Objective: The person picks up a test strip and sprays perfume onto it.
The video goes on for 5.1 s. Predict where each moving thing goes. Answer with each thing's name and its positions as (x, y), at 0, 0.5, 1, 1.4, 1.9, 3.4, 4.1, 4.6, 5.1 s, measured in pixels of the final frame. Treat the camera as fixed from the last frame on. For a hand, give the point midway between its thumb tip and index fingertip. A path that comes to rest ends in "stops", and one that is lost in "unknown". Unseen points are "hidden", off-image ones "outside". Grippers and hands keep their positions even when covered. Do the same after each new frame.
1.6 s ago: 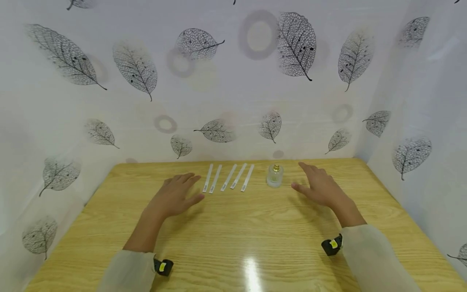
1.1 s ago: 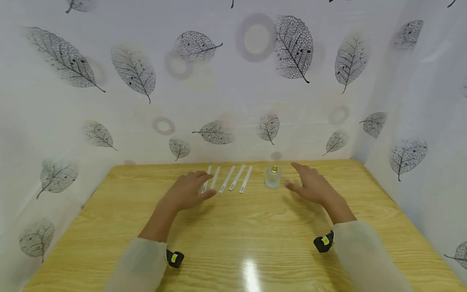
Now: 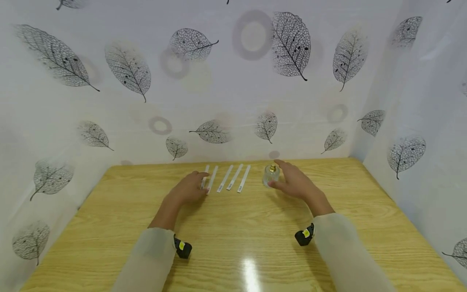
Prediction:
white paper test strip: (205, 178) (205, 177) (205, 178) (204, 177) (205, 177) (206, 177) (207, 171) (223, 163) (241, 164)
left hand: (207, 182) (204, 182) (202, 182) (202, 182) (202, 182) (202, 185) (202, 178) (217, 172) (233, 175)
right hand: (272, 172) (268, 170) (267, 167) (266, 167) (261, 165) (263, 165) (263, 164) (264, 163) (266, 162)

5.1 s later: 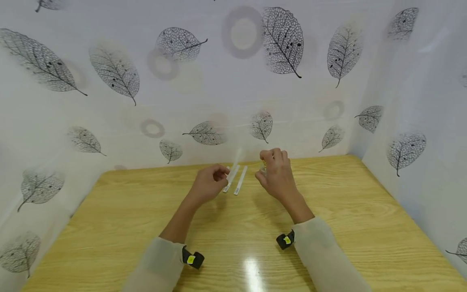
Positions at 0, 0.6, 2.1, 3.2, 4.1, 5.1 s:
white paper test strip: (234, 166) (245, 172) (252, 178) stops
left hand: (228, 178) (239, 185) (246, 189) stops

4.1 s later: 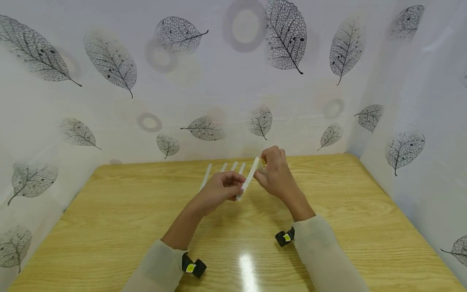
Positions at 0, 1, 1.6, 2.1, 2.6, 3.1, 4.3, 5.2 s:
glass perfume bottle with gold nozzle: (263, 170) (263, 170) (262, 170) (262, 171) (263, 173) (263, 176) (268, 178) (268, 178)
white paper test strip: (250, 176) (250, 176) (237, 167) (219, 164) (195, 168) (187, 175) (187, 179) (185, 179)
left hand: (244, 187) (244, 186) (232, 179) (216, 171) (194, 173) (186, 181) (186, 187) (185, 188)
right hand: (261, 165) (260, 165) (258, 165) (255, 169) (256, 173) (256, 175) (264, 175) (265, 176)

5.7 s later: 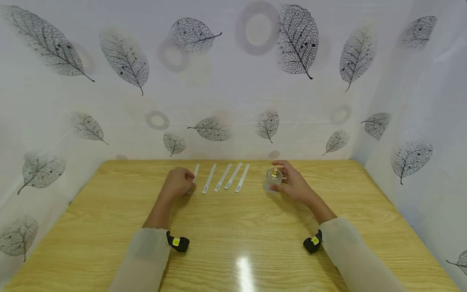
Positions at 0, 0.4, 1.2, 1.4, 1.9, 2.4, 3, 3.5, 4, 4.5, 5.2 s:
glass perfume bottle with gold nozzle: (274, 180) (273, 181) (273, 180) (273, 180) (274, 170) (272, 166) stops
white paper test strip: (209, 178) (209, 178) (211, 177) (210, 177) (211, 177) (211, 178) (211, 179) (211, 179) (212, 179) (213, 174) (223, 170)
left hand: (192, 183) (202, 182) (208, 186) (208, 185) (209, 185) (208, 186) (209, 186) (209, 186) (207, 184) (208, 178) (215, 175)
right hand: (270, 175) (270, 177) (269, 180) (269, 179) (272, 163) (268, 160) (266, 163) (266, 159) (265, 157) (265, 158) (266, 160)

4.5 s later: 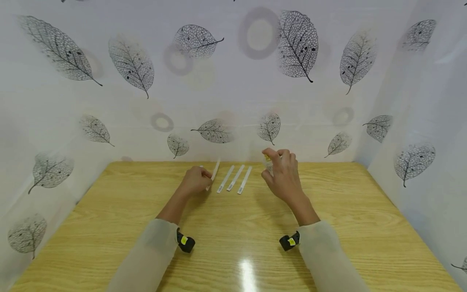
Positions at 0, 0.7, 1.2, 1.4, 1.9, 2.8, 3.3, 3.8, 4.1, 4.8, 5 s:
white paper test strip: (215, 174) (222, 169) (237, 169) (241, 171) (249, 173) stops
left hand: (211, 180) (217, 177) (231, 179) (235, 180) (242, 184) (244, 185) stops

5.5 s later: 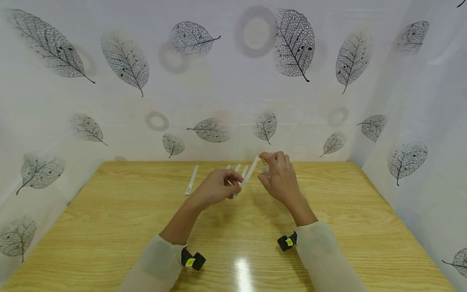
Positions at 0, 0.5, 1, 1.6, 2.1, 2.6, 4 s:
white paper test strip: (249, 174) (249, 174) (248, 173) (239, 169) (228, 169) (216, 173) (209, 178)
left hand: (242, 186) (242, 186) (240, 185) (233, 181) (222, 179) (212, 181) (205, 186)

